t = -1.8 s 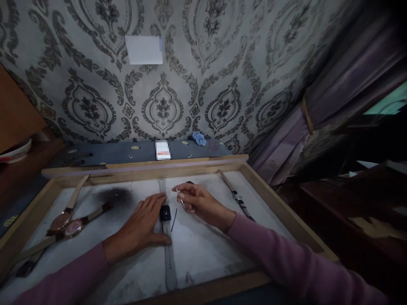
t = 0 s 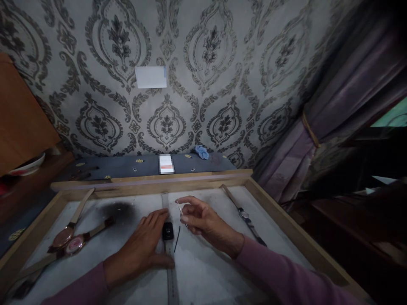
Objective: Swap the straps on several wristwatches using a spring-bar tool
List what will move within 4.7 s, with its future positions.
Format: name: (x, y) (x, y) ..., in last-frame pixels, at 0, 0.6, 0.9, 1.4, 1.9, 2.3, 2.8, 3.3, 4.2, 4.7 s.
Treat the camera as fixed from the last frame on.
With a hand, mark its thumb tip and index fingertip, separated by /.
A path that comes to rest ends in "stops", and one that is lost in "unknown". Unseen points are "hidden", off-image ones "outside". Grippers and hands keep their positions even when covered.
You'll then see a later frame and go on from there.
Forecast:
thin silver spring-bar tool: (182, 213) (180, 219) (175, 211) (172, 211) stops
right hand: (180, 219)/(176, 204) (177, 218)/(181, 218) (170, 212)/(177, 216) (170, 211)/(174, 216) (169, 212)/(172, 216) (169, 212)/(171, 217) (169, 213)/(172, 218) (169, 214)/(171, 219) (168, 216)/(169, 223) (169, 214)/(171, 220)

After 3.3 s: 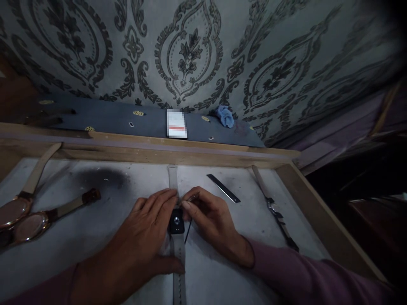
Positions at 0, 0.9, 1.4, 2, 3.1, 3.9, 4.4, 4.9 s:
left hand: (183, 260)/(182, 202) (180, 252)/(184, 202) stops

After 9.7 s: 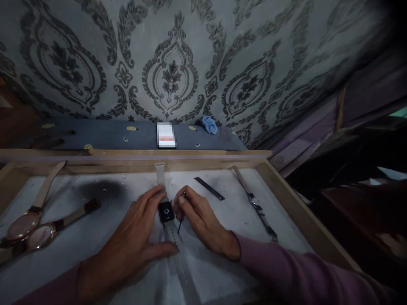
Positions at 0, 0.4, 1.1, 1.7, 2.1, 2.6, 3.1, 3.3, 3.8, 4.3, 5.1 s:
black smartwatch with grey strap: (166, 212) (165, 210) (176, 216) (178, 219) (176, 230) (165, 226) (166, 219) (166, 223) (164, 219) stops
thin silver spring-bar tool: (183, 195) (177, 198) hidden hidden hidden hidden hidden hidden hidden (174, 197) (178, 198)
left hand: (171, 238)/(167, 196) (158, 192)/(149, 178) (178, 206)/(170, 212) (182, 200)/(171, 213) (183, 202)/(166, 222) (174, 210)/(161, 221) (171, 218)/(162, 216) (171, 242)/(177, 222) (170, 246)/(175, 206) (165, 241)/(170, 211) (167, 244)/(164, 195)
right hand: (179, 196)/(178, 208) (175, 199)/(178, 210) (166, 212)/(176, 221) (170, 217)/(178, 224) (172, 237)/(180, 234) (166, 230)/(177, 227) (165, 230)/(170, 224) (166, 232)/(169, 225) (169, 227)/(178, 229) (178, 194)/(167, 200) (176, 195)/(175, 202)

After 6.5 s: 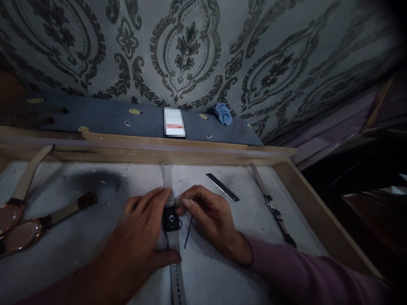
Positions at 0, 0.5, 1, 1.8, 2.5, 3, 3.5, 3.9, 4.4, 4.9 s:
thin silver spring-bar tool: (186, 201) (187, 198) (186, 201) (186, 204) (189, 207) (189, 207) (191, 211) (186, 205) stops
left hand: (172, 247)/(174, 193) (169, 242)/(173, 194) (167, 242)/(171, 194) (168, 243)/(173, 195) (168, 240)/(175, 193) (169, 241)/(174, 194) (171, 244)/(175, 194) (172, 246)/(175, 194) (171, 243)/(175, 194) (169, 243)/(173, 194)
right hand: (184, 199)/(182, 206) (186, 197)/(184, 203) (180, 202)/(182, 204) (178, 205)/(184, 192) (181, 208)/(189, 211) (180, 207)/(186, 217) (183, 214)/(177, 213) (184, 205)/(178, 210) (183, 202)/(179, 208) (181, 204)/(177, 208)

